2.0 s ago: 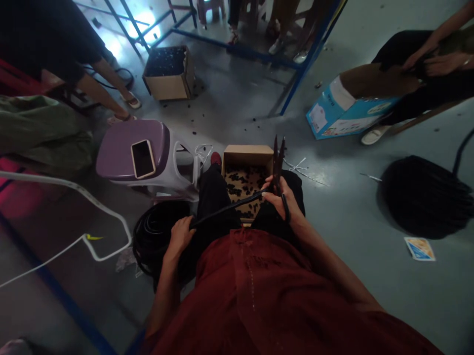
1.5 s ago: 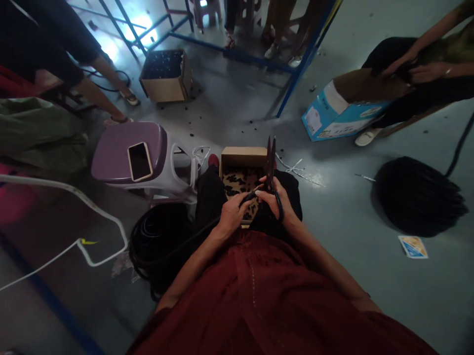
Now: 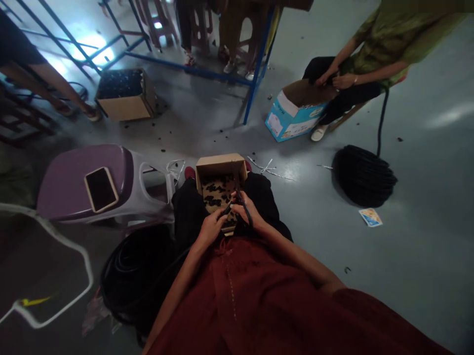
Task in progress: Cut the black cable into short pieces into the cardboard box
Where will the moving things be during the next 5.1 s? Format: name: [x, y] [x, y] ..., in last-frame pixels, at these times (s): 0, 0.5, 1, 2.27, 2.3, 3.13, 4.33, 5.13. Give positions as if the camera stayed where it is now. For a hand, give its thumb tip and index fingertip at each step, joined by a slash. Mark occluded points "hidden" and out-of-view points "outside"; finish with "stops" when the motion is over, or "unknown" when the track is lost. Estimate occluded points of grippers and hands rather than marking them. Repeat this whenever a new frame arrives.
large scissors: [238, 193] [240, 198] [239, 201] [229, 207] [229, 207] [228, 209] [229, 205] [232, 203]
black cable: [224, 212] [209, 205] [201, 200] [210, 202] stops
left hand: [225, 216]/[229, 212] [211, 208]/[213, 205] [201, 204]/[200, 199] [212, 204]/[213, 199] [212, 205]/[213, 199] [208, 204]/[209, 199] [210, 208]/[211, 203] [211, 206]/[210, 200]
right hand: [231, 206]/[232, 196] [232, 205]/[233, 200] [234, 206]/[234, 209] [228, 217]/[227, 214] [228, 216]/[227, 214] [228, 219]/[233, 223] [226, 211]/[230, 215] [228, 210]/[230, 210]

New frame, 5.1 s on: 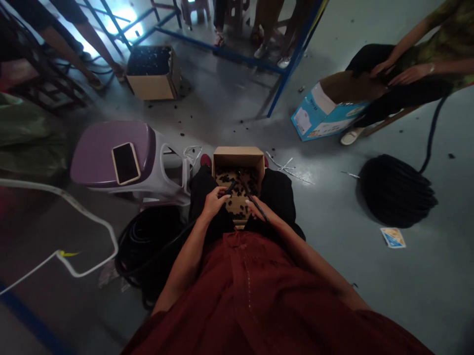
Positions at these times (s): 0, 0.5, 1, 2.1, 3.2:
right hand: [246, 202]/[246, 203] [245, 203]/[248, 208] stops

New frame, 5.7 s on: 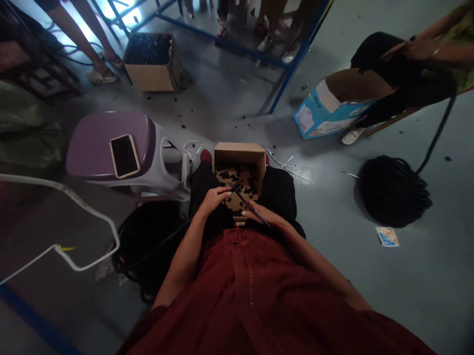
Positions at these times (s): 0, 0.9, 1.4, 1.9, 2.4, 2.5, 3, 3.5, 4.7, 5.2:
right hand: [243, 214]/[244, 209] [240, 209]/[241, 205] [246, 202]/[245, 198] [247, 205]/[247, 202] [247, 206]/[247, 205] [248, 206]/[247, 206] [248, 208]/[246, 207] stops

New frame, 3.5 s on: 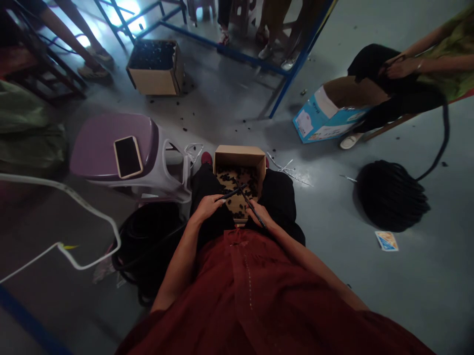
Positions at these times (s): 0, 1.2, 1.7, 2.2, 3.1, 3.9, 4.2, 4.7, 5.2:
large scissors: [250, 203] [248, 203] [251, 200] [254, 197] [251, 184] [260, 180] [265, 180] [261, 180] [260, 181]
left hand: [224, 200]/[228, 197] [224, 200]/[227, 198] [223, 197]/[225, 194] [223, 198]/[226, 194] [226, 197]/[229, 193] [234, 203]/[237, 196] [229, 206]/[232, 200] [231, 208]/[234, 206] [230, 206]/[234, 204]

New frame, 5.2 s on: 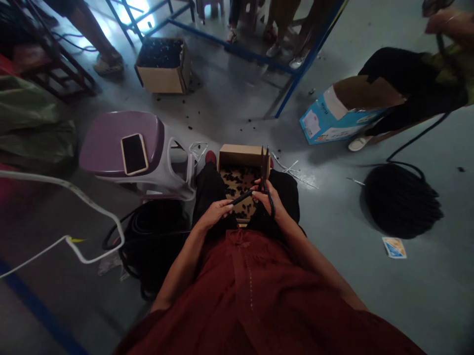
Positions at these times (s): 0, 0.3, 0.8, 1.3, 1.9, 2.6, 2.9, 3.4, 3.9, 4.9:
large scissors: [264, 181] [262, 193] [252, 207] [249, 206] [251, 210] [255, 208] stops
black cable: [239, 199] [229, 194] [228, 188] [229, 193] stops
left hand: [234, 206]/[237, 204] [228, 200]/[230, 194] [226, 194]/[228, 186] [226, 198]/[231, 192] [232, 202]/[235, 196] [230, 202]/[232, 196] [223, 204]/[225, 199] stops
right hand: [254, 193]/[257, 184] [254, 202]/[256, 196] [248, 218]/[249, 211] [248, 216]/[246, 210] [246, 216]/[246, 211] [253, 214]/[250, 209] stops

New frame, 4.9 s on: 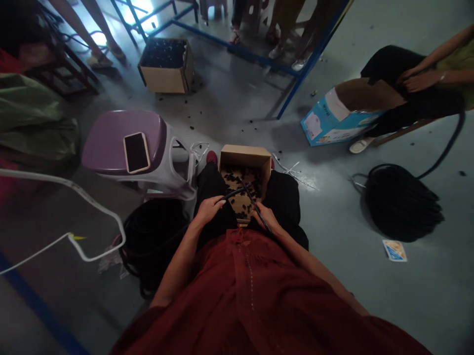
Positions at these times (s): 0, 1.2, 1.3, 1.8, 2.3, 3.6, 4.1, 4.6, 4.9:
large scissors: [255, 205] [261, 203] [259, 204] [265, 196] [256, 179] [251, 211] [252, 208] stops
left hand: [224, 201]/[227, 199] [224, 200]/[226, 198] [224, 199]/[225, 197] [225, 201]/[226, 197] [225, 203]/[227, 198] [225, 194]/[226, 188] [225, 196]/[227, 189] [227, 197]/[230, 191] [228, 197]/[230, 192]
right hand: [254, 212]/[252, 211] [258, 213]/[256, 213] [258, 214]/[257, 215] [255, 200]/[258, 198] [245, 187]/[249, 182] [248, 220]/[249, 215] [249, 217]/[250, 214] stops

